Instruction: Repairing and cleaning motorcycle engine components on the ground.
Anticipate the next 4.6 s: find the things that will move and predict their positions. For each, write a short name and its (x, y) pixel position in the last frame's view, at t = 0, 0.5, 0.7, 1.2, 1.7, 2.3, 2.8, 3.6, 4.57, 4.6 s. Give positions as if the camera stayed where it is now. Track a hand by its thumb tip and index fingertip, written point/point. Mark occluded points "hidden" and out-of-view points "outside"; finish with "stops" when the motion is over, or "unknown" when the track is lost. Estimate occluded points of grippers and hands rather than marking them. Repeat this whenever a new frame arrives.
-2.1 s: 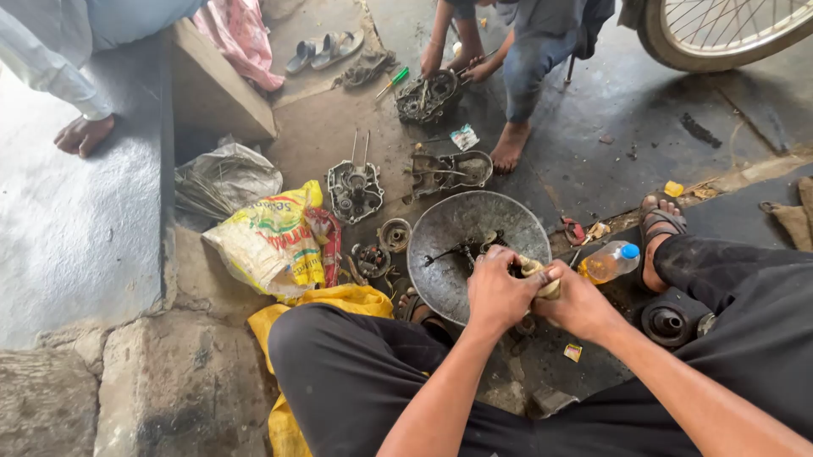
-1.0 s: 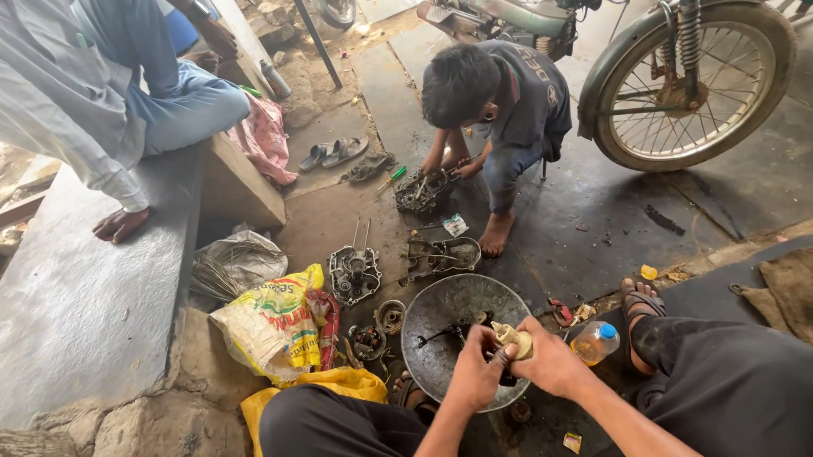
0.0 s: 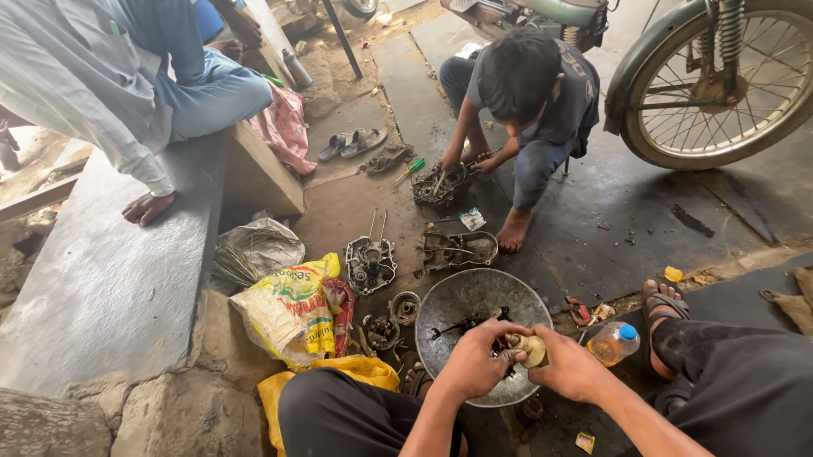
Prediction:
cream plastic squeeze bottle: (530, 349) (522, 357) (519, 362) (525, 369) (528, 368) (537, 352) (540, 352) (549, 361) stops
metal gear shift drum with forks: (504, 350) (503, 354) (498, 355) hidden hidden (499, 404) (525, 430) (507, 351) (536, 347) (537, 346)
left hand: (528, 360)/(530, 332) (523, 363)/(521, 334) (514, 355)/(494, 350) (527, 364)/(506, 356) (526, 370)/(511, 356) (515, 357)/(492, 386) (548, 403)/(520, 411) (492, 329)/(507, 335) (522, 332)/(532, 340) (521, 332)/(532, 340)
right hand: (530, 375)/(530, 340) (524, 383)/(521, 342) (522, 386)/(519, 353) (526, 395)/(522, 359) (535, 395)/(524, 350) (525, 370)/(525, 326) (527, 357)/(526, 310) (533, 374)/(510, 332) stops

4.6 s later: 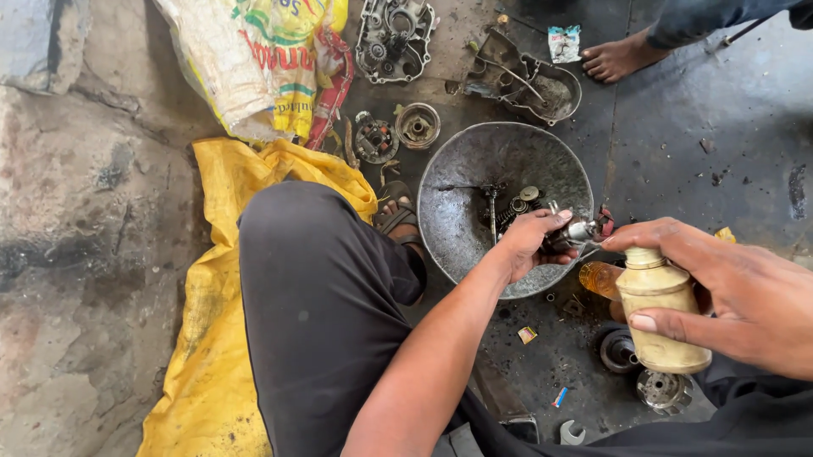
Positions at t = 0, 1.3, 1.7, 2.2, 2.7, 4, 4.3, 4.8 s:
cream plastic squeeze bottle: (661, 312) (659, 325) (668, 323) (675, 326) (684, 327) (675, 325) stops
left hand: (566, 211)/(569, 224) (562, 206)/(581, 219) (590, 213)/(599, 232) (577, 209)/(593, 226) (581, 218)/(582, 225) (557, 203)/(571, 220) (571, 207)/(584, 227) (568, 198)/(592, 218)
right hand: (631, 312)/(610, 243) (637, 334)/(607, 257) (647, 331)/(615, 254) (654, 332)/(621, 253) (659, 325)/(629, 254) (653, 325)/(619, 252) (653, 326)/(619, 252) (648, 336)/(614, 257)

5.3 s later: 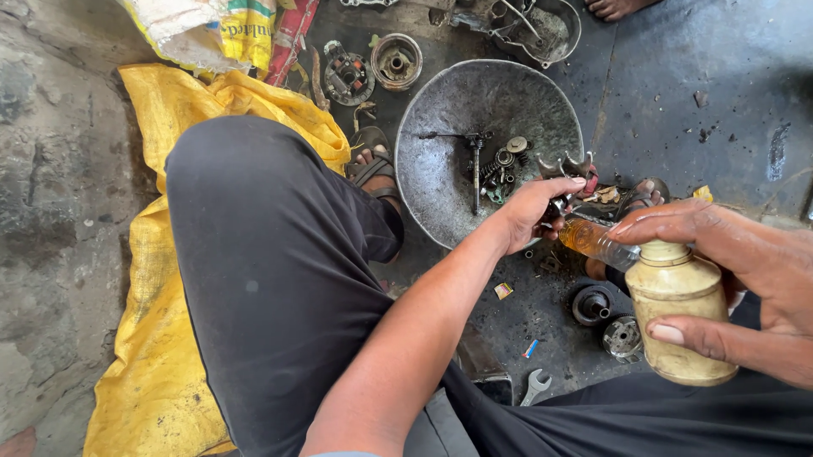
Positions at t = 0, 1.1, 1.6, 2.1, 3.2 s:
cream plastic squeeze bottle: (680, 315) (696, 315) (695, 324) (698, 328) (723, 321)
metal gear shift drum with forks: (565, 190) (573, 205) (577, 195) (588, 196) (596, 216)
left hand: (582, 181)/(583, 195) (583, 179)/(589, 195) (574, 167)/(597, 190) (584, 168)/(584, 196) (583, 232)/(604, 195)
right hand: (652, 322)/(624, 234) (671, 322)/(643, 233) (668, 332)/(641, 240) (671, 343)/(643, 242) (695, 332)/(678, 233)

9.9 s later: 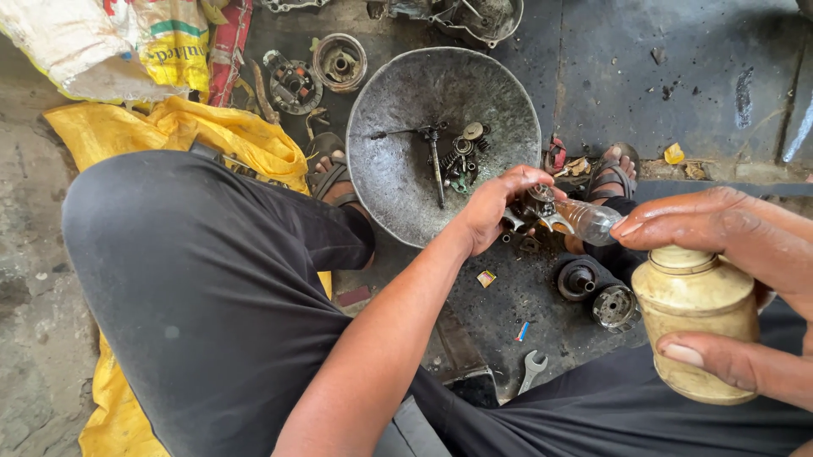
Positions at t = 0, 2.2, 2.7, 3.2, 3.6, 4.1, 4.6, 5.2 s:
cream plastic squeeze bottle: (699, 326) hidden hidden hidden outside outside (783, 221) outside
metal gear shift drum with forks: (535, 207) (126, 203) (242, 312) (233, 367) hidden hidden hidden hidden
left hand: (528, 171)/(551, 183) (210, 178)/(168, 129) (232, 302)/(218, 303) (224, 96)/(209, 77) (454, 107)/(457, 83) (431, 153)/(439, 129) (475, 172)/(473, 142) (449, 171)/(459, 153)

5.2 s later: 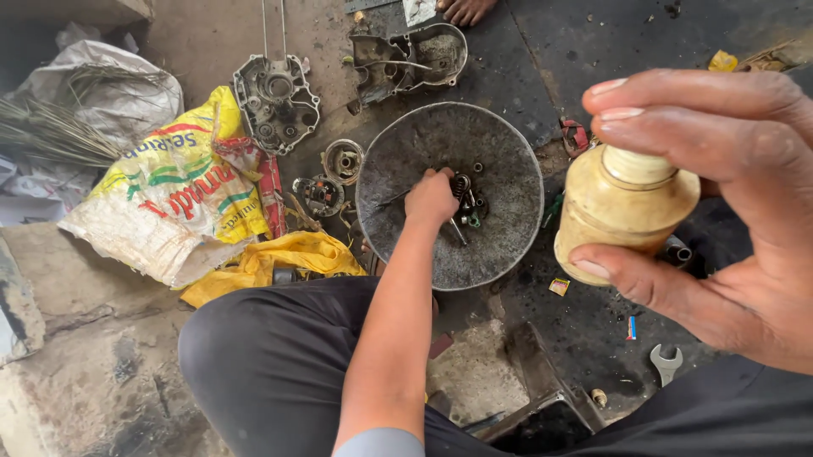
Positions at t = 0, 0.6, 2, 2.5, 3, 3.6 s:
cream plastic squeeze bottle: (622, 209) (651, 237) (681, 281) (638, 281) (578, 304) (539, 308)
dark metal gear cluster: hidden hidden hidden hidden (446, 215) (464, 230)
left hand: (447, 198)/(450, 177) (460, 231)/(445, 211) (460, 213)/(438, 197) (464, 212)/(445, 197) (436, 202)/(445, 189) (454, 196)/(474, 200)
right hand: (582, 252)/(619, 123) (597, 292)/(634, 155) (637, 331)/(638, 206) (610, 337)/(593, 203) (554, 329)/(507, 207) (506, 331)/(468, 247)

